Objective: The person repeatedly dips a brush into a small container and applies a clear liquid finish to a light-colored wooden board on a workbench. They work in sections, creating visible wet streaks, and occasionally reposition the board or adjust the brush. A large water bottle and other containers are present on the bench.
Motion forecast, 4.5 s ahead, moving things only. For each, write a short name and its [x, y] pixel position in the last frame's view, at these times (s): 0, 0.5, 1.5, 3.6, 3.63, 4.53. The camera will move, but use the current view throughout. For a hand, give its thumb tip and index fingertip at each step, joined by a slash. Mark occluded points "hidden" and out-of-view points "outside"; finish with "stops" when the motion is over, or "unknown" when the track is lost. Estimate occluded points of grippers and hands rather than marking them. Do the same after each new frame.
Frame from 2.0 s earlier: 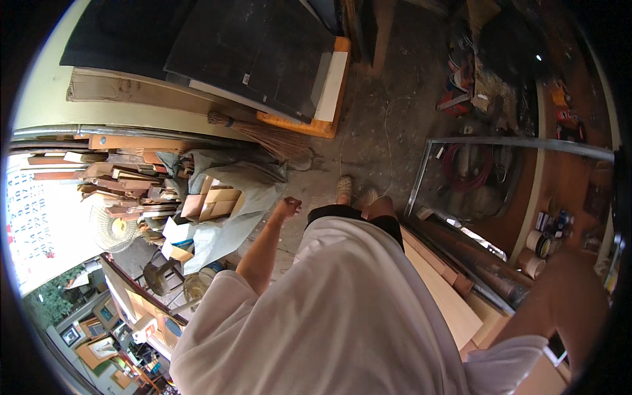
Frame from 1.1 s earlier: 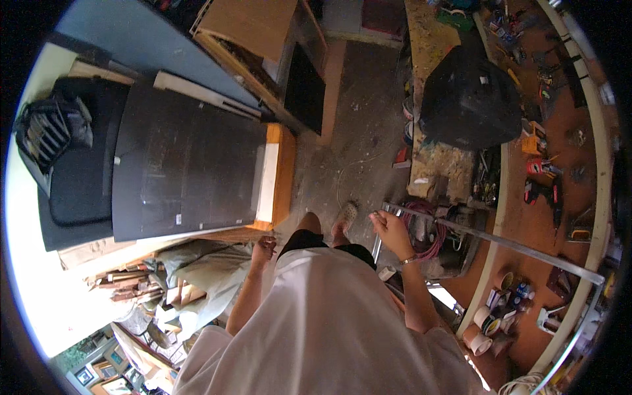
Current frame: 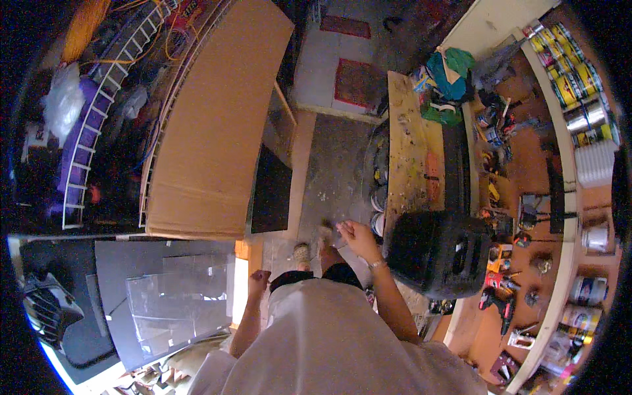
pen-shaped metal tool (glass cutter): [345, 228] [326, 239] [299, 254] outside outside outside
left hand: [266, 272]/[269, 275] [265, 303]/[269, 304] [305, 345]/[310, 342] outside outside outside
right hand: [340, 228]/[344, 229] [338, 224]/[341, 226] [300, 261]/[306, 255] outside outside outside

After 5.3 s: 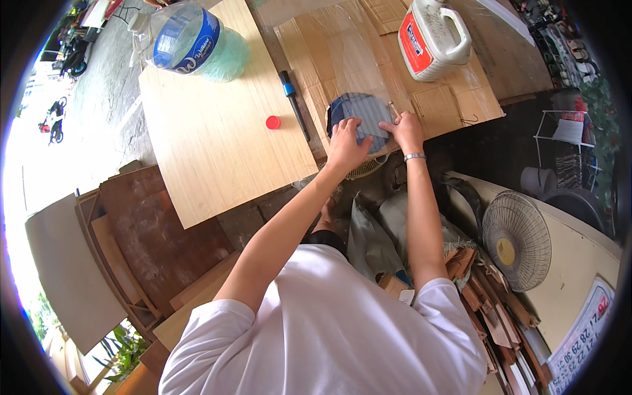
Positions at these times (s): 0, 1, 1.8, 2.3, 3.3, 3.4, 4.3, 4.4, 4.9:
pen-shaped metal tool (glass cutter): [394, 111] [388, 144] [214, 250] [226, 234] [296, 114] [297, 115] [297, 104] [280, 108] [208, 174]
long tapered clear glass sheet: [354, 84] [350, 82] [192, 211] [194, 200] [208, 167] stops
left hand: [369, 139]/[358, 120] [290, 202]/[293, 196] [211, 260]/[211, 250] [208, 244]/[210, 239] [221, 215]/[222, 214] [223, 215]/[224, 215] [234, 218]/[235, 217] [234, 216]/[234, 215] [228, 210]/[229, 210]
right hand: [380, 125]/[400, 123] [363, 154]/[362, 150] [209, 252]/[207, 247] [220, 228]/[222, 232] [284, 117]/[287, 117] [286, 117]/[288, 116] [283, 103]/[287, 101] [267, 109]/[270, 107] [208, 184]/[206, 180]

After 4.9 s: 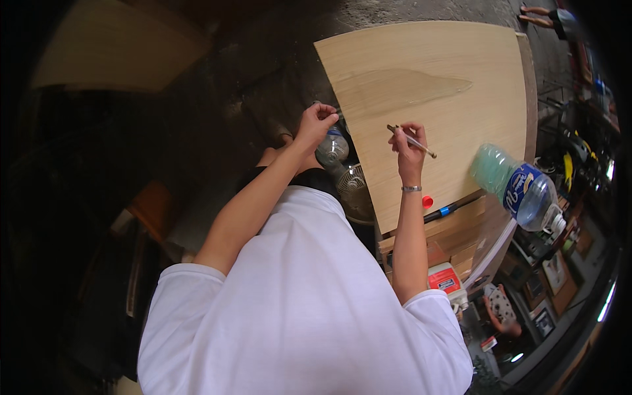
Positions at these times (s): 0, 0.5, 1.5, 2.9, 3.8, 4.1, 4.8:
pen-shaped metal tool (glass cutter): [413, 141] [372, 101] [387, 95] [356, 98] [386, 105] [394, 117] [416, 224]
long tapered clear glass sheet: [393, 91] [408, 89] [400, 98] [408, 97] [387, 107] [379, 102] [375, 81]
small clear glass offcut: hidden hidden hidden hidden hidden [301, 114] [521, 205]
left hand: [338, 116]/[335, 111] [344, 112]/[340, 109] [335, 126]/[333, 124] [342, 117]/[338, 115] [324, 131]/[322, 129] [303, 127]/[302, 124] [528, 204]/[523, 200]
right hand: [398, 130]/[400, 125] [354, 96]/[356, 95] [371, 89]/[371, 90] [344, 100]/[349, 98] [373, 96]/[371, 95] [383, 103]/[380, 104] [422, 212]/[418, 208]

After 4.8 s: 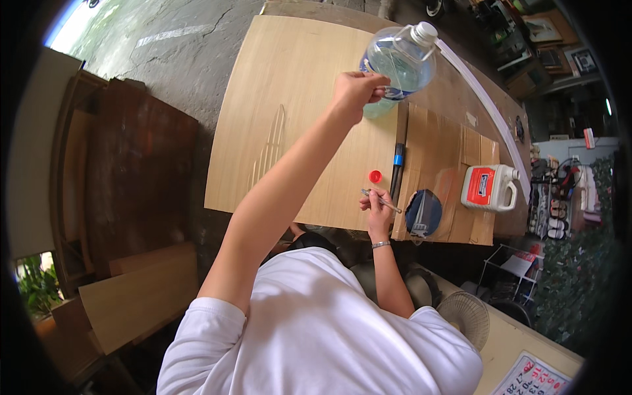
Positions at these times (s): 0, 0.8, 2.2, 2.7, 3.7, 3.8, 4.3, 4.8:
pen-shaped metal tool (glass cutter): [382, 201] [390, 210] [340, 215] [343, 218] [342, 215] [343, 214] [339, 216] [334, 201]
long tapered clear glass sheet: [267, 158] [267, 158] [267, 158] [267, 158] [267, 158] [267, 158] [267, 158] [271, 170]
small clear glass offcut: [387, 89] [394, 65] hidden hidden hidden hidden hidden hidden
left hand: [386, 79]/[384, 82] [387, 55]/[389, 62] [233, 240]/[232, 239] [233, 236]/[232, 235] [250, 231]/[247, 232] [251, 230]/[249, 233] [261, 224]/[259, 223] [255, 216]/[253, 217]
right hand: [373, 190]/[370, 192] [385, 199]/[382, 201] [325, 210]/[325, 209] [329, 212]/[329, 212] [328, 206]/[328, 206] [329, 206]/[328, 207] [324, 209]/[324, 207] [319, 194]/[318, 193]

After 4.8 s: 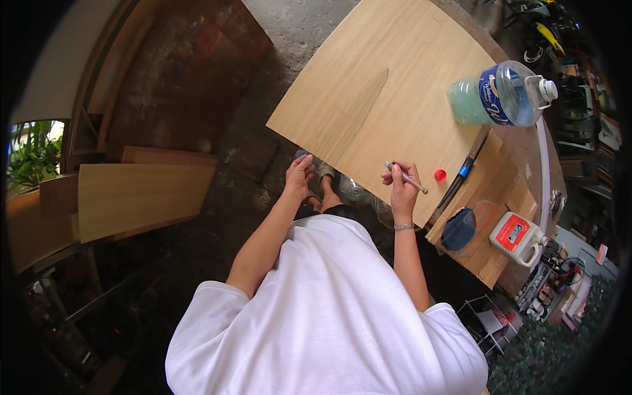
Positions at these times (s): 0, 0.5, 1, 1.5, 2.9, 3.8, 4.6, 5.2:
pen-shaped metal tool (glass cutter): [407, 179] [404, 158] [408, 155] [440, 168] [428, 203] [363, 161] [373, 162] [370, 161]
long tapered clear glass sheet: [341, 120] [332, 127] [326, 129] [277, 100] [363, 120] [373, 116] stops
left hand: [310, 156]/[307, 157] [307, 156]/[306, 156] [306, 158]/[305, 157] [255, 82]/[255, 79] [390, 78]/[395, 61] [319, 166]/[318, 165] [322, 168]/[321, 168] [327, 169]/[325, 165]
right hand: [396, 165]/[394, 164] [394, 145]/[391, 145] [397, 142]/[395, 141] [434, 153]/[431, 152] [423, 191]/[421, 189] [345, 157]/[346, 154] [354, 158]/[356, 154] [351, 158]/[352, 154]

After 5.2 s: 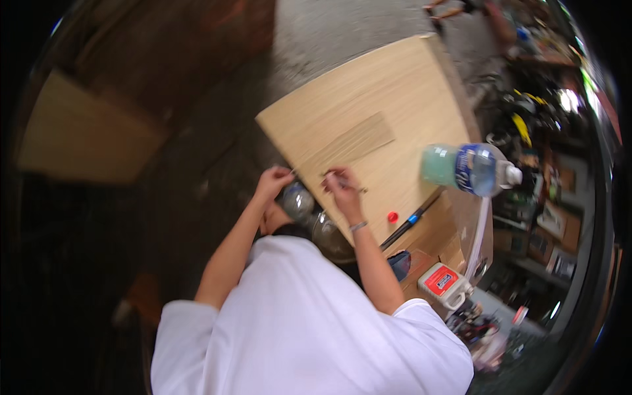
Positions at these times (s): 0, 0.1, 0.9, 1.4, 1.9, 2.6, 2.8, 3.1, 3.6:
pen-shaped metal tool (glass cutter): [345, 184] [341, 179] [321, 164] [316, 166] [337, 157] [317, 168] [316, 168] [335, 177] [401, 135]
long tapered clear glass sheet: [346, 145] [346, 147] [345, 150] [345, 150] [335, 155] stops
left hand: [292, 178]/[291, 174] [294, 179]/[293, 175] [301, 176]/[299, 174] [301, 175]/[299, 174] [286, 190]/[285, 188] [299, 181]/[296, 180] [299, 181]/[298, 180] [295, 185]/[294, 184] [300, 179]/[299, 179]
right hand: [328, 176]/[329, 172] [324, 174]/[325, 171] [307, 167]/[311, 164] [305, 169]/[309, 168] [324, 153]/[323, 153] [305, 170]/[309, 167] [304, 171]/[308, 169] [320, 175]/[321, 175] [393, 124]/[393, 125]

